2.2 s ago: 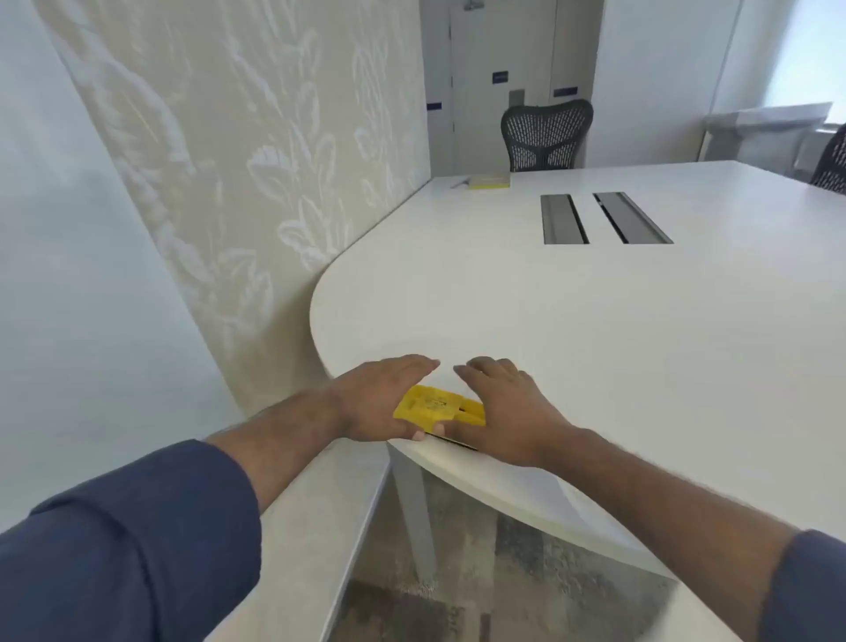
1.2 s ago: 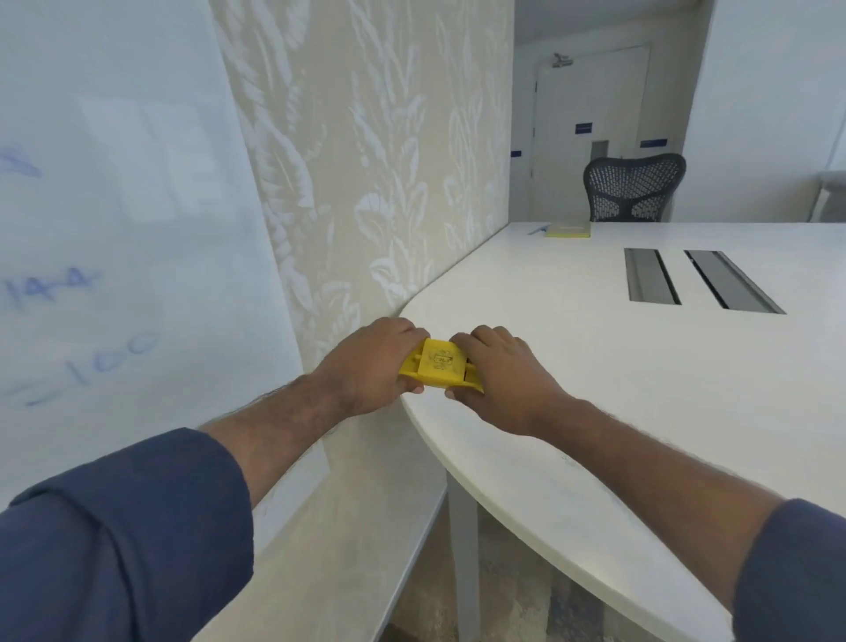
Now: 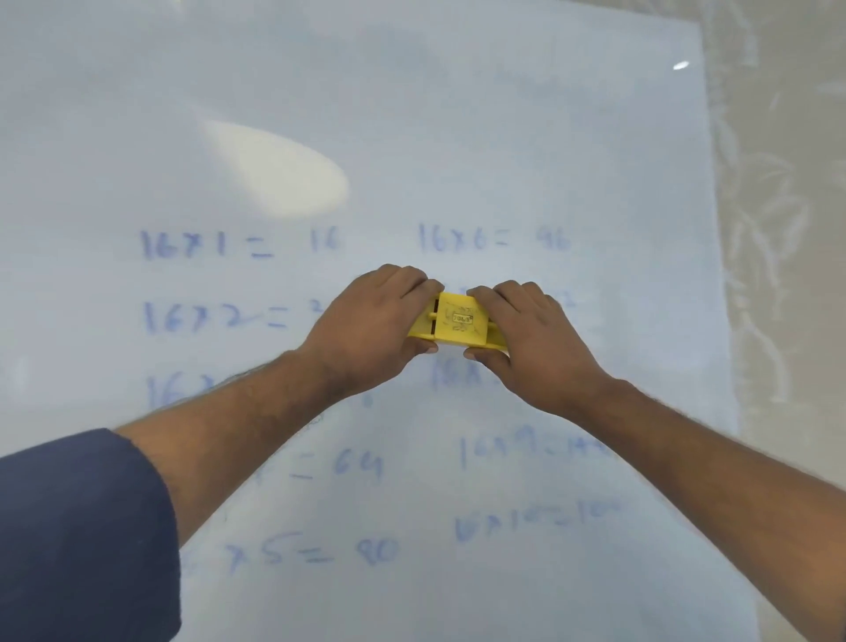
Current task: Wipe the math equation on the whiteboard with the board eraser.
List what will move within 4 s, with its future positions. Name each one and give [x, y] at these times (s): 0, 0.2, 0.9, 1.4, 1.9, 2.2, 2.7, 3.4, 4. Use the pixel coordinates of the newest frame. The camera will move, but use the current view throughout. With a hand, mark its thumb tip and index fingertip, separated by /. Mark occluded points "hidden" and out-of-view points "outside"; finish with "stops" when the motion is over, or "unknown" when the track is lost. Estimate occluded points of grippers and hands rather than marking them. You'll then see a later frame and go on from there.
yellow board eraser: [457, 322] [391, 311] [241, 285] [234, 229] [175, 207] [180, 237] [181, 219] [190, 246] [214, 246]
left hand: [428, 345]/[428, 288] [361, 340]/[361, 282] [221, 314]/[203, 242] [129, 263]/[95, 192] [109, 263]/[98, 211] [110, 265]/[99, 213] [109, 269]/[101, 218] [111, 275]/[103, 224] [119, 293]/[111, 242]
right hand: [469, 352]/[473, 297] [402, 343]/[406, 289] [252, 308]/[252, 251] [249, 254]/[243, 196] [195, 229]/[187, 177] [200, 257]/[190, 209] [199, 249]/[193, 196] [214, 265]/[198, 214] [234, 269]/[224, 217]

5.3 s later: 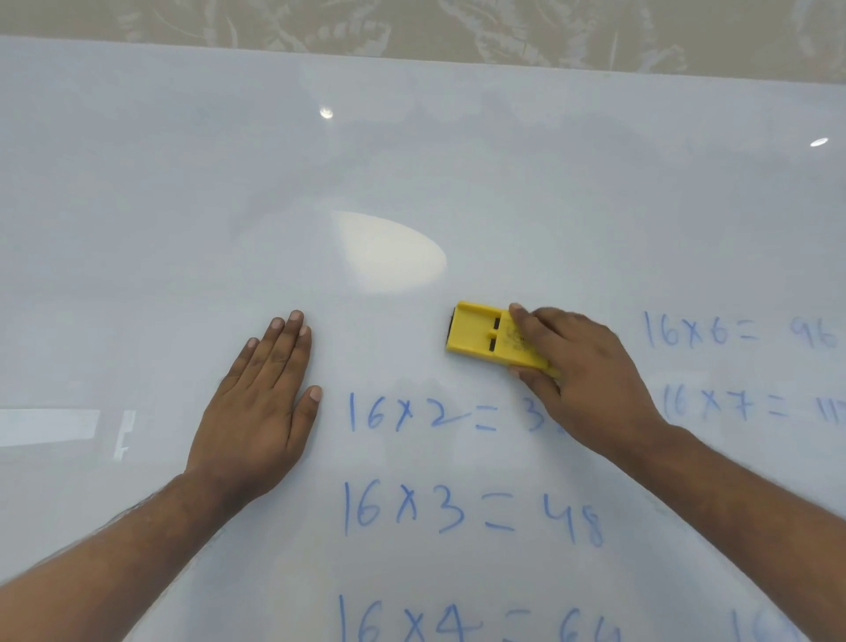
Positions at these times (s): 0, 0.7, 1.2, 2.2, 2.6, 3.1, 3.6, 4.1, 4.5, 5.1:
yellow board eraser: [504, 338] [387, 360] [398, 353] [409, 436] [401, 426] [462, 400] [517, 395] [565, 408] [555, 470] [578, 518]
left hand: [309, 386]/[297, 329] [303, 394]/[294, 336] [300, 399]/[291, 342] [291, 432]/[281, 372] [291, 440]/[279, 379] [292, 459]/[279, 396] [296, 476]/[280, 412] [298, 485]/[281, 420] [300, 504]/[285, 437] [300, 519]/[287, 449]
right hand: [522, 369]/[519, 312] [403, 388]/[399, 328] [408, 386]/[409, 329] [429, 449]/[420, 393] [424, 454]/[415, 397] [478, 429]/[476, 373] [529, 423]/[528, 367] [580, 437]/[579, 379] [575, 497]/[564, 435] [603, 543]/[586, 480]

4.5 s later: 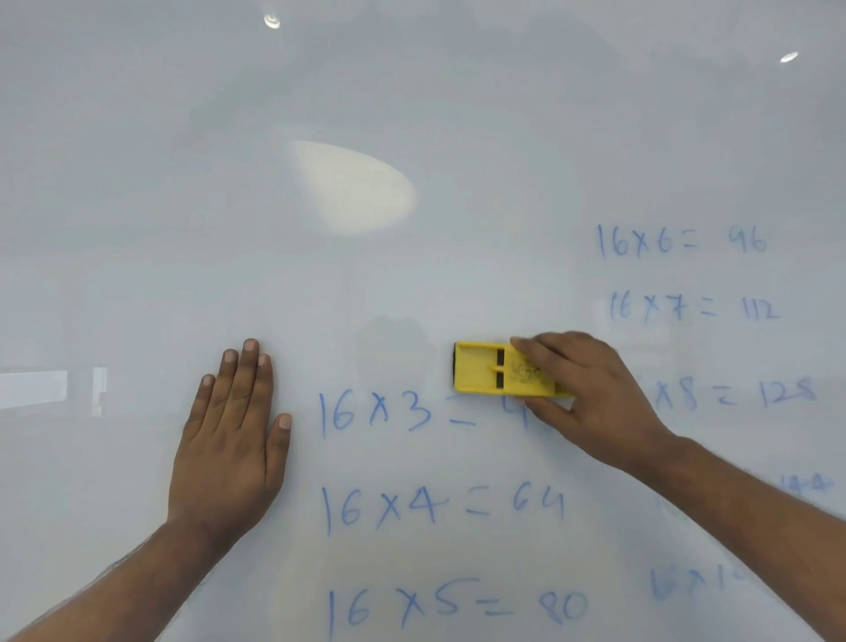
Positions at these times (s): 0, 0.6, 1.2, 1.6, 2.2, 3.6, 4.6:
yellow board eraser: [510, 369] [529, 408] [523, 408] [532, 393] [495, 392] [385, 392] [396, 376]
left hand: [277, 414]/[257, 357] [279, 428]/[260, 368] [279, 435]/[258, 377] [279, 443]/[260, 382] [278, 450]/[262, 389] [271, 451]/[258, 389] [274, 438]/[259, 380]
right hand: [527, 391]/[518, 340] [549, 426]/[537, 377] [540, 430]/[533, 379] [547, 414]/[542, 362] [511, 406]/[503, 356] [401, 408]/[397, 354] [413, 391]/[405, 338]

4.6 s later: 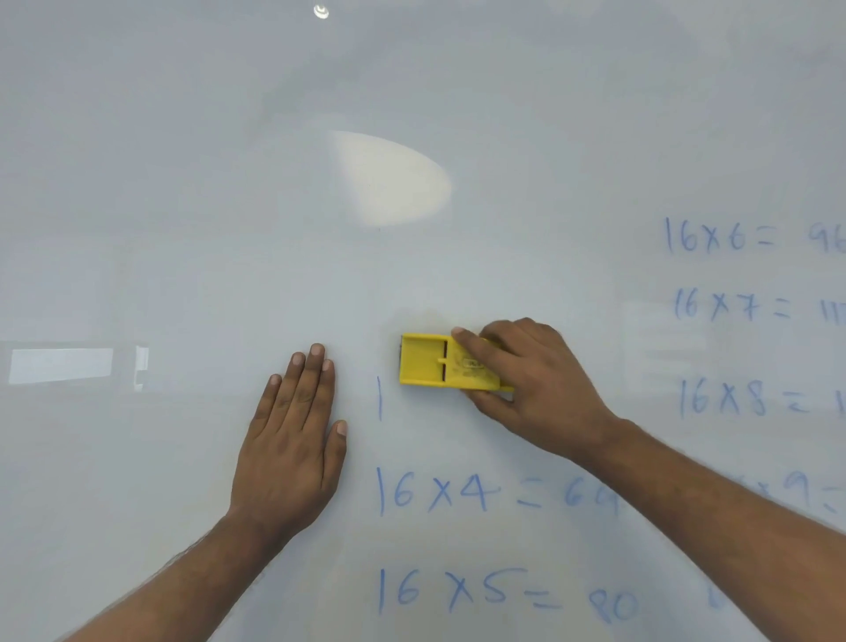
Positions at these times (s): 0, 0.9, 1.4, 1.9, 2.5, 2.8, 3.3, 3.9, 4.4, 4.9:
yellow board eraser: [455, 363] [409, 426] [426, 436] [436, 482] [473, 462] [469, 514] [530, 471] [577, 488] [588, 535] [614, 604]
left hand: [333, 417]/[319, 360] [324, 451]/[308, 392] [319, 463]/[304, 405] [317, 482]/[301, 423] [316, 504]/[298, 443] [317, 516]/[297, 453] [319, 527]/[295, 465] [327, 551]/[304, 486] [327, 556]/[306, 492] [327, 562]/[306, 497]
right hand: [471, 379]/[465, 326] [433, 453]/[421, 399] [439, 455]/[439, 401] [458, 488]/[445, 437] [492, 476]/[487, 421] [492, 531]/[482, 477] [548, 504]/[546, 451] [596, 517]/[590, 465] [607, 559]/[599, 499] [635, 613]/[615, 556]

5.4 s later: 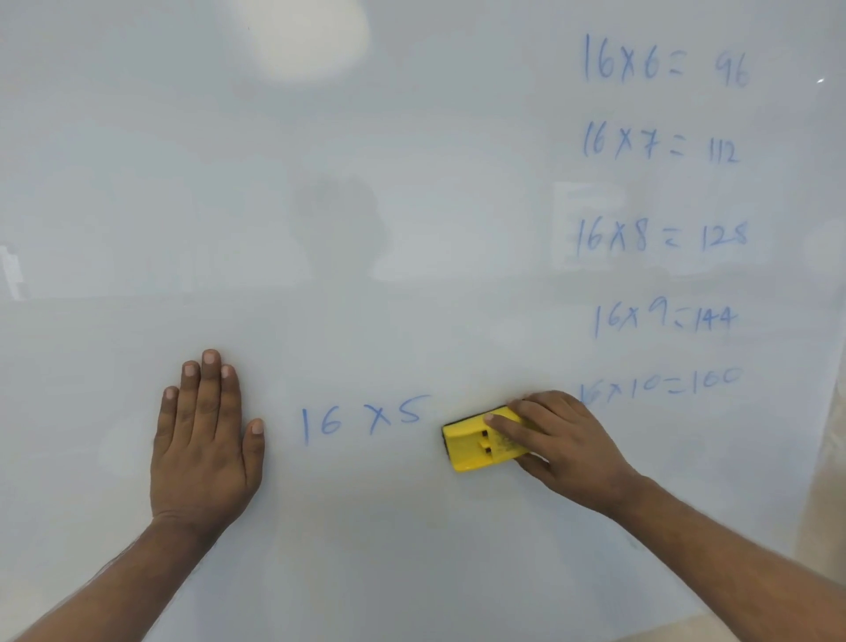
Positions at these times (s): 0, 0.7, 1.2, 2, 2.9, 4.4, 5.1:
yellow board eraser: [493, 438] [437, 375] [423, 380] [372, 390] [344, 457] [619, 321] [737, 207]
left hand: [248, 416]/[214, 361] [248, 419]/[215, 366] [249, 421]/[216, 369] [247, 422]/[214, 370] [246, 425]/[219, 372] [309, 414]/[270, 352] [566, 203]/[542, 127]
right hand: [515, 442]/[493, 410] [453, 391]/[444, 346] [442, 392]/[431, 344] [392, 406]/[373, 353] [381, 462]/[341, 429] [609, 355]/[631, 297] [730, 230]/[767, 172]

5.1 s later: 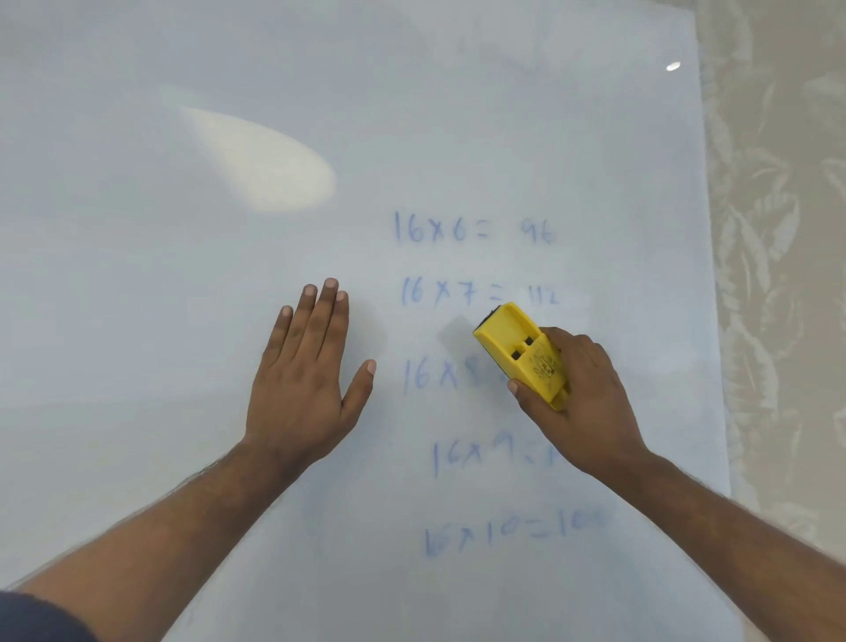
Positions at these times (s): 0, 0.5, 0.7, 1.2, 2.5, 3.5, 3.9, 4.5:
yellow board eraser: [525, 355] [578, 262] [581, 244] [562, 208] [470, 222] [452, 209] [448, 228] [446, 251]
left hand: [363, 353]/[334, 290] [384, 268]/[355, 212] [381, 246]/[357, 196] [370, 243]/[352, 194] [369, 260]/[354, 212] [366, 268]/[349, 222] [361, 280]/[346, 233] [362, 284]/[346, 236]
right hand: [520, 377]/[545, 324] [565, 279]/[580, 233] [568, 256]/[579, 215] [547, 204]/[558, 175] [453, 223]/[462, 191] [455, 229]/[452, 176] [452, 244]/[439, 197] [452, 268]/[435, 220]

